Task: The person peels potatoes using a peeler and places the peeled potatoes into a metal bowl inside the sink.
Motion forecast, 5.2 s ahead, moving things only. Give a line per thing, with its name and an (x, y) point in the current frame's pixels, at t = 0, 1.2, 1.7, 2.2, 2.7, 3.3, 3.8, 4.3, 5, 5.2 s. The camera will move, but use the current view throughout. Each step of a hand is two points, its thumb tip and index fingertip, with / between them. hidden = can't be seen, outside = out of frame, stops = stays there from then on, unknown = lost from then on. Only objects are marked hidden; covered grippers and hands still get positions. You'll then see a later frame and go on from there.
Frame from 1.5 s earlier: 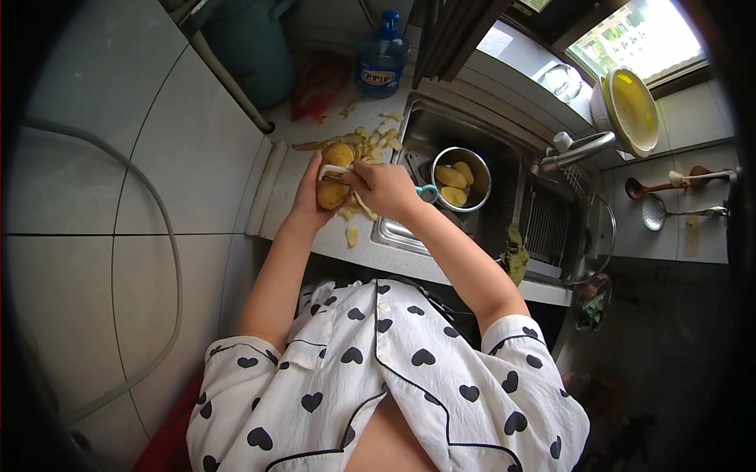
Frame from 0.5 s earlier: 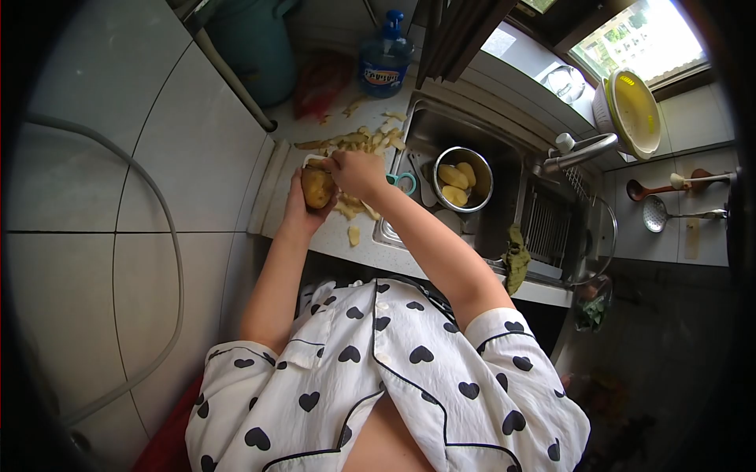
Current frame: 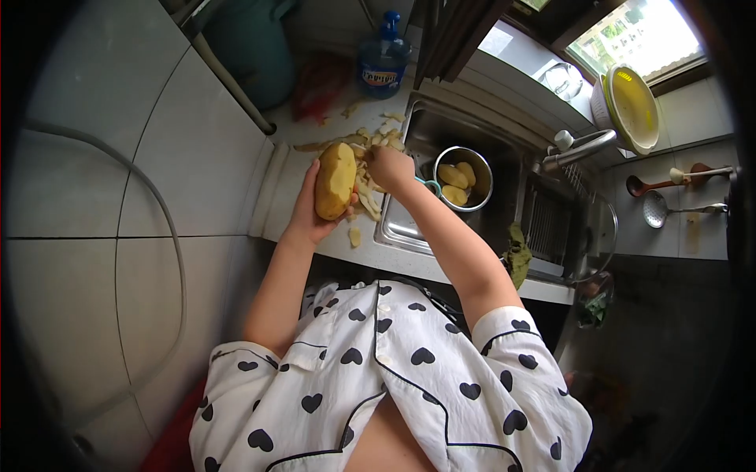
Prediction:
white and teal peeler: (369, 156) (364, 144) (342, 182) (347, 162) (355, 162) (370, 158) (345, 165) (346, 156) (346, 189) (342, 186)
left hand: (317, 159)/(349, 170) (307, 159)/(337, 162) (314, 153)/(346, 159) (314, 160)/(345, 172) (316, 159)/(351, 170) (326, 165)/(360, 176) (313, 160)/(347, 170) (323, 172)/(354, 189) (320, 164)/(350, 174) (318, 167)/(347, 177)
right hand: (365, 155)/(372, 160) (368, 150)/(377, 157) (351, 186)/(363, 186) (355, 166)/(364, 166) (362, 167)/(373, 170) (366, 160)/(373, 164) (353, 169)/(364, 172) (357, 162)/(364, 165) (354, 192)/(368, 194) (350, 188)/(363, 189)

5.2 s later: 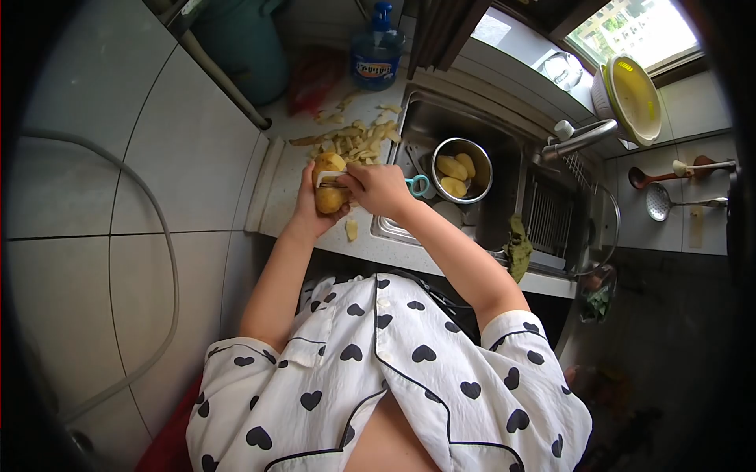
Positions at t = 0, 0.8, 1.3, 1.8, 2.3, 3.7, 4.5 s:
large yellow potato: (330, 184) (338, 179) (343, 188) (341, 188) (346, 190) (333, 172) (326, 185)
white and teal peeler: (335, 178) (356, 144) (370, 152) (350, 147) (369, 156) (335, 170) (334, 151)
left hand: (312, 160)/(341, 170) (318, 155)/(351, 166) (325, 161)/(359, 175) (324, 161)/(354, 171) (323, 164)/(356, 175) (312, 145)/(344, 154) (306, 162)/(337, 173)
right hand: (343, 180)/(357, 181) (362, 147)/(370, 154) (368, 152)/(378, 158) (358, 152)/(371, 159) (360, 155)/(368, 161) (352, 179)/(360, 180) (341, 156)/(345, 154)

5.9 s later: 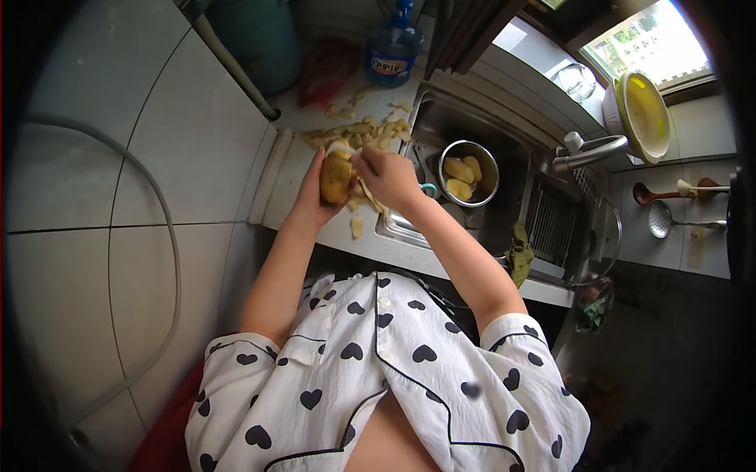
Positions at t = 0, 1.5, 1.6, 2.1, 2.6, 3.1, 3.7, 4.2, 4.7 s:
white and teal peeler: (350, 152) (360, 137) (351, 148) (374, 131) (347, 171) (357, 144) (356, 148) (355, 144) (365, 132)
right hand: (355, 164)/(366, 165) (366, 143)/(373, 149) (360, 151)/(369, 156) (378, 138)/(385, 147) (359, 176)/(371, 179) (363, 147)/(370, 148) (366, 155)/(376, 158) (363, 151)/(373, 158) (371, 140)/(379, 151)

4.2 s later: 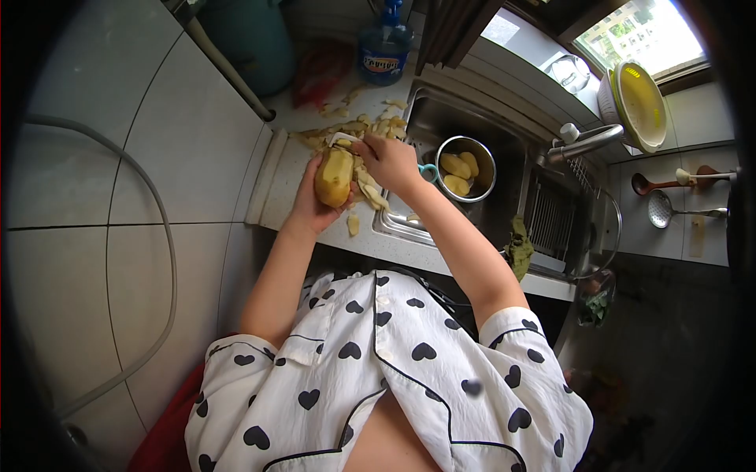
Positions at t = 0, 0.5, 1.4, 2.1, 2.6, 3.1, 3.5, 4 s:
large yellow potato: (334, 176) (329, 168) (332, 174) (334, 162) (328, 159) (321, 149) (323, 151) (326, 159)
white and teal peeler: (348, 140) (358, 129) (340, 137) (354, 125) (341, 131) (349, 132) (335, 136) (340, 131)
left hand: (320, 152)/(344, 161) (307, 150)/(332, 150) (312, 151)/(339, 159) (338, 162)/(334, 150) (345, 168)/(329, 152) (337, 154)/(320, 138) (341, 157)/(325, 146) (343, 165)/(324, 152)
right hand: (356, 147)/(366, 154) (364, 137)/(372, 147) (348, 138)/(356, 143) (358, 134)/(367, 144) (349, 133)/(358, 144) (354, 138)/(360, 147) (343, 136)/(352, 151) (345, 135)/(351, 142)

